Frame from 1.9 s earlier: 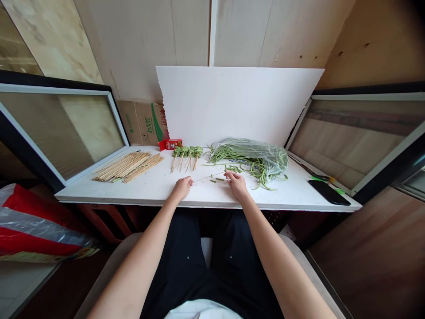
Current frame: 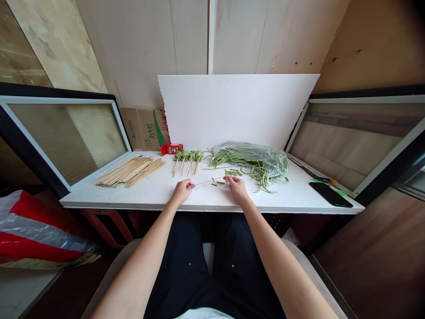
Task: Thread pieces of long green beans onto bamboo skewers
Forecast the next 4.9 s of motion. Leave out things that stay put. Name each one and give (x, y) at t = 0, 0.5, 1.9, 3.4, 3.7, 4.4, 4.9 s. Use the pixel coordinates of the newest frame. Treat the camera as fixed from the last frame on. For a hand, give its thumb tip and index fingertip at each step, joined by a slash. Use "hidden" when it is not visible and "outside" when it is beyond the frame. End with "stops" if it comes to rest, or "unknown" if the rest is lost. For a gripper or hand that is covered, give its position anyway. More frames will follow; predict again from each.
short green bean piece: (213, 180) (212, 179) (210, 172) (213, 179) stops
short green bean piece: (214, 184) (214, 184) (223, 177) (215, 177) stops

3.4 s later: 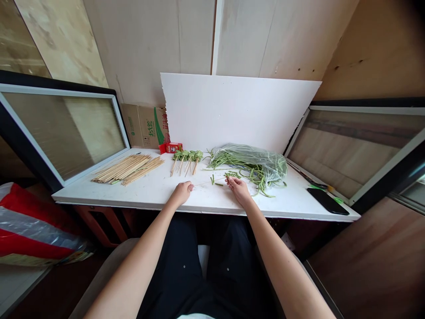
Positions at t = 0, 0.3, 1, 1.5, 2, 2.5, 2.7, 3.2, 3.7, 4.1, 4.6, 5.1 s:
right hand: (230, 177)/(225, 180) (229, 177)/(225, 180) (228, 177)/(225, 180) (228, 177)/(226, 181) (228, 178)/(226, 181) (228, 177)/(226, 181) (228, 177)/(227, 182) (227, 178)/(225, 181) (227, 178)/(226, 182) (226, 179)/(225, 181) (222, 177)/(221, 181) (211, 179)/(211, 184)

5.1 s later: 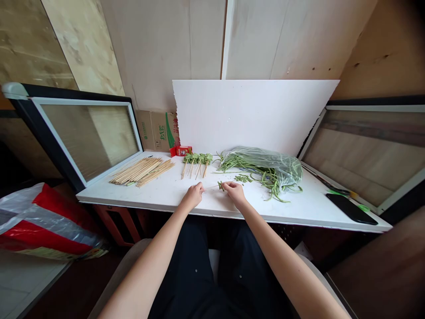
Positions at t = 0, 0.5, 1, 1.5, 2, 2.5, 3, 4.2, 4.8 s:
short green bean piece: (226, 191) (226, 191) (229, 187) (237, 182) stops
right hand: (222, 183)/(222, 188) (228, 182)/(223, 184) (233, 187)/(232, 187) (236, 181)/(235, 182) (237, 182)/(235, 182) (236, 183)/(235, 183) stops

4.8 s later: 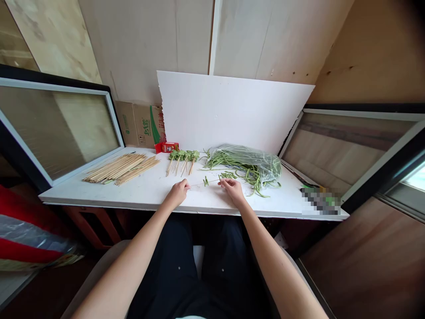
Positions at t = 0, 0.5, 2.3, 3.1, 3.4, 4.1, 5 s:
short green bean piece: (220, 180) (218, 180) (217, 176) (205, 179) stops
right hand: (220, 179)/(220, 183) (219, 181)/(219, 184) (218, 176)/(213, 177) (207, 176)/(206, 183) (205, 178)/(207, 183) stops

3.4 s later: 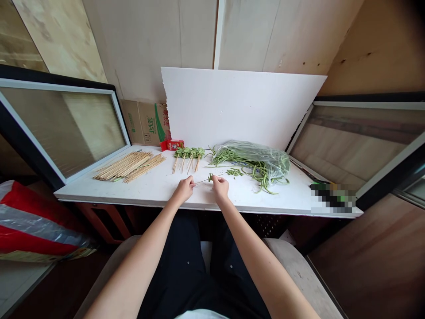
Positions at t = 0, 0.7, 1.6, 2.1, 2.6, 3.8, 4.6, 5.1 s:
bamboo skewer: (205, 180) (205, 180) (206, 180) (207, 180) (203, 176) (179, 177) (179, 177) (184, 180)
short green bean piece: (209, 178) (209, 179) (209, 179) (209, 178) (206, 176) (184, 175) (185, 176) (186, 180)
short green bean piece: (210, 177) (211, 178) (211, 178) (211, 177) (208, 174) (186, 174) (186, 175) (188, 179)
short green bean piece: (212, 176) (213, 178) (213, 178) (213, 176) (210, 174) (188, 173) (188, 174) (190, 178)
left hand: (191, 185)/(194, 187) (192, 185)/(194, 187) (192, 185)/(194, 187) (192, 184)/(194, 187) (191, 182)/(191, 185) (172, 183)/(172, 185) stops
right hand: (212, 175)/(214, 180) (212, 177)/(214, 182) (211, 176)/(212, 182) (217, 175)/(213, 179) (240, 177)/(238, 177) (272, 154)/(273, 156) (272, 146)/(272, 148) (267, 159)/(269, 155)

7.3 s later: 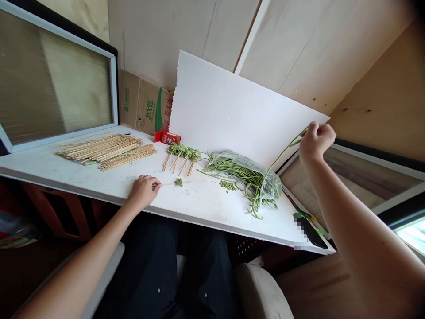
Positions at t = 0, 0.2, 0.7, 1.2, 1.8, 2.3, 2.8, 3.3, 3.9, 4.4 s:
bamboo skewer: (171, 183) (172, 184) (163, 188) stops
whole long green bean: (284, 151) (286, 141) (226, 148) (221, 174) (203, 195) (190, 190) stops
left hand: (160, 185)/(159, 187) (160, 185)/(159, 186) (155, 178)/(154, 171) (228, 183)/(233, 167) (201, 196)/(203, 200) (212, 210)/(210, 211) (210, 208)/(207, 211) (212, 210)/(209, 211) (206, 209)/(204, 217) (206, 211)/(206, 217)
right hand: (315, 124)/(307, 131) (314, 110)/(307, 121) (253, 135)/(253, 150) (218, 182)/(215, 180) (217, 203)/(216, 197) (211, 215)/(209, 210) (213, 212)/(211, 204) (211, 210)/(210, 206) (208, 211)/(208, 212) (227, 211)/(223, 210)

